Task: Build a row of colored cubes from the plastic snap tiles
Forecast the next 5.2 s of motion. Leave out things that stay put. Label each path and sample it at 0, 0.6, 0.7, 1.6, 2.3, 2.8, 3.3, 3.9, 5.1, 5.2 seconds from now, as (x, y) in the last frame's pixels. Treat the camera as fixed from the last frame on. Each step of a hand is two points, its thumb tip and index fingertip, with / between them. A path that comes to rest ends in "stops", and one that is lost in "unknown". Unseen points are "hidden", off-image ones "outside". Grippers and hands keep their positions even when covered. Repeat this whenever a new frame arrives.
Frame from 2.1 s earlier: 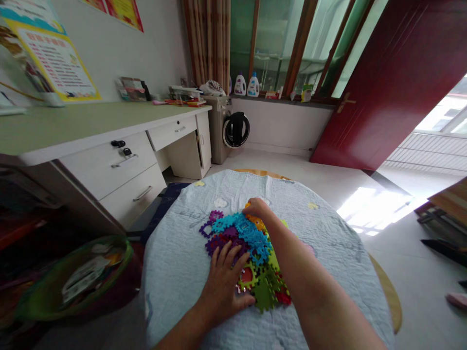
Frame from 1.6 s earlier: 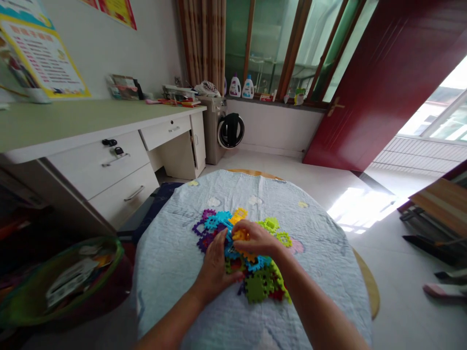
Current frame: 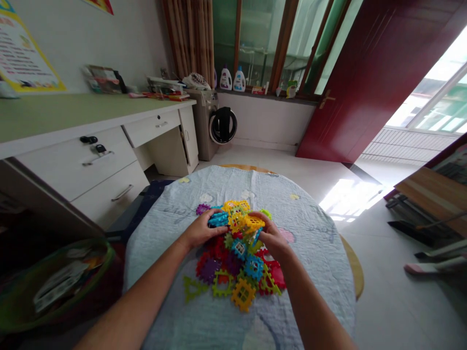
pile of colorful snap tiles: (235, 253) (236, 253) (236, 253) (232, 253) (238, 260) (236, 256) (230, 249) (226, 246) (238, 254) (239, 254)
left hand: (226, 230)/(223, 213) (234, 211)/(227, 206) (235, 213)/(229, 206) unknown
right hand: (254, 234)/(248, 214) (249, 218)/(258, 209) (248, 219)/(257, 208) (237, 218)/(237, 210) (273, 244)/(274, 232) (240, 285)/(249, 229) (232, 235)/(235, 210) (235, 197)/(238, 193) (266, 215)/(267, 210) (262, 216)/(265, 212)

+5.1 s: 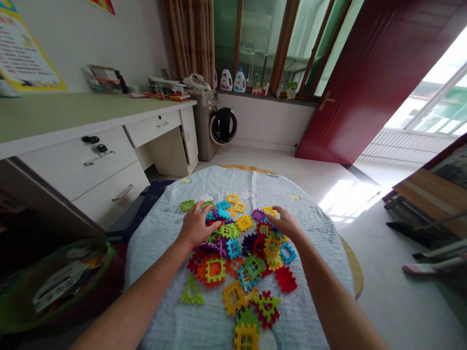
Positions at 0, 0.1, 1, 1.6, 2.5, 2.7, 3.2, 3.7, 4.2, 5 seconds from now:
pile of colorful snap tiles: (239, 255) (240, 254) (227, 260) (233, 273) (231, 274) (229, 276) (231, 285) (235, 287) (231, 277) (233, 255)
left hand: (218, 222)/(214, 209) (222, 223)/(220, 207) (191, 225)/(200, 217) (215, 225)/(213, 213) (237, 213)/(237, 213) (240, 209)/(240, 205) (242, 239)/(241, 215) outside/(210, 278) (233, 336)/(237, 282) (220, 301)/(219, 258)
right hand: (267, 216)/(268, 210) (263, 217)/(265, 212) (228, 209)/(229, 197) (260, 241)/(255, 241) (254, 256)/(250, 245) (260, 218)/(259, 214) (264, 233)/(267, 213) outside/(260, 279) (255, 336)/(257, 275) (240, 305)/(244, 264)

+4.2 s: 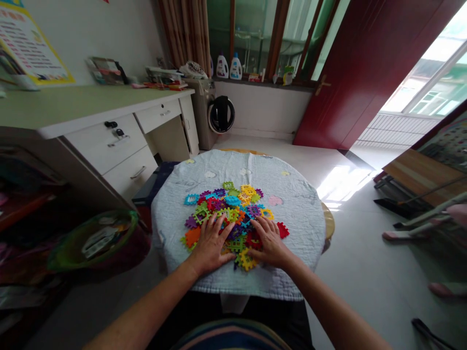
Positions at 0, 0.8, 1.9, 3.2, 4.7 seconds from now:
pile of colorful snap tiles: (231, 222) (232, 209) (232, 204) (231, 204) (231, 198)
left hand: (233, 256)/(235, 224) (223, 238)/(221, 210) (205, 236)/(200, 209) (208, 207)/(202, 197) (223, 219)/(216, 204)
right hand: (248, 255)/(250, 221) (238, 239)/(240, 214) (243, 228)/(245, 209) (236, 231)/(243, 208) (237, 220)/(234, 205)

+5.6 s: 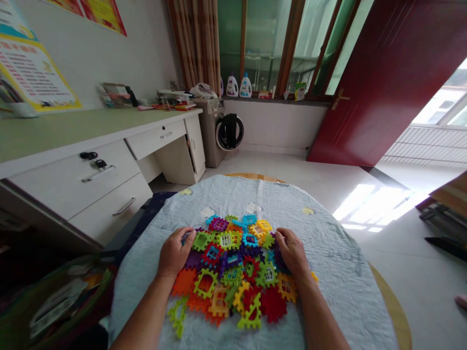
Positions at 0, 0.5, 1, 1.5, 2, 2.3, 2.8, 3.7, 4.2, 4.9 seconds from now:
pile of colorful snap tiles: (231, 266) (231, 266) (231, 266) (231, 266) (231, 266) (231, 266) (231, 266) (231, 266) (231, 266) (223, 278)
yellow square frame tile: hidden hidden hidden hidden hidden hidden (264, 243) (278, 236) (280, 235) (282, 235)
blue frame snap tile: (185, 238) (175, 241) hidden hidden hidden hidden hidden hidden hidden hidden
left hand: (190, 234)/(190, 232) (182, 236)/(181, 236) (191, 231)/(191, 229) (194, 231)/(195, 230) (195, 232)/(196, 231) (194, 232)/(196, 231) (195, 232)/(197, 232) (195, 233)/(198, 233) (195, 232)/(197, 233) (201, 252)/(201, 241)
right hand: (277, 234)/(274, 233) (299, 235)/(296, 237) (276, 233)/(274, 231) (270, 236)/(264, 234) (271, 238)/(264, 234) (263, 244)/(265, 223) (262, 249)/(258, 238) (281, 241)/(278, 235) (269, 244)/(266, 240) (223, 248)/(228, 237)

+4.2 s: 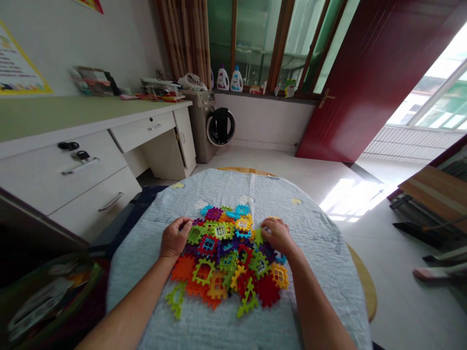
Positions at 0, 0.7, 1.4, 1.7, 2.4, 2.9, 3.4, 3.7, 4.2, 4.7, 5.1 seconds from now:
pile of colorful snap tiles: (225, 256) (219, 263) (220, 267) (223, 266) (230, 264) (224, 264) stops
yellow arch frame tile: (299, 258) (299, 258) (299, 258) (299, 258) (299, 258) (298, 257) (295, 250) (296, 250) (298, 248) (292, 233) (275, 221)
left hand: (191, 222)/(193, 223) (197, 239)/(196, 230) (204, 250)/(203, 226) (207, 264)/(206, 229) (221, 280)/(226, 242) (177, 229)/(178, 229) (178, 231)/(178, 231) stops
right hand: (262, 231)/(259, 227) (219, 235)/(223, 226) (213, 226)/(209, 217) (245, 251)/(243, 231) (273, 260)/(269, 247) (306, 267)/(294, 247) (298, 249)/(290, 252) (296, 245)/(292, 240) (297, 256)/(293, 244) (290, 241)/(286, 225) (275, 229)/(270, 219)

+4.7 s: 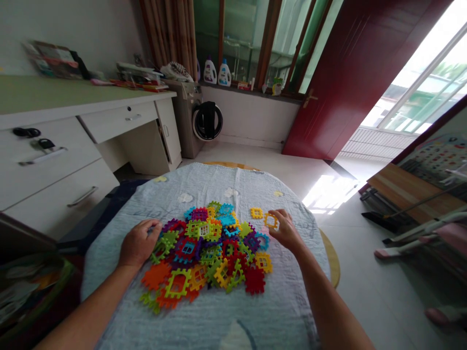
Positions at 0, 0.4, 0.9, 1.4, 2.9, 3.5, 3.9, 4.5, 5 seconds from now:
pile of colorful snap tiles: (207, 253) (207, 253) (207, 253) (207, 253) (201, 255) (194, 265) (198, 263) stops
yellow square frame tile: (256, 213) (256, 213) (259, 212) (280, 205) stops
yellow arch frame tile: (271, 221) (257, 211) (260, 210) (280, 203) stops
blue square snap tile: hidden hidden hidden hidden hidden hidden (225, 219) (251, 214) (252, 211)
right hand: (270, 228)/(267, 214) (257, 219)/(253, 210) (261, 218)/(258, 207) (282, 212)/(277, 204) (207, 214)/(207, 209) (213, 233)/(205, 224) (227, 224)/(224, 219) (257, 207)/(254, 206) (254, 218)/(251, 206)

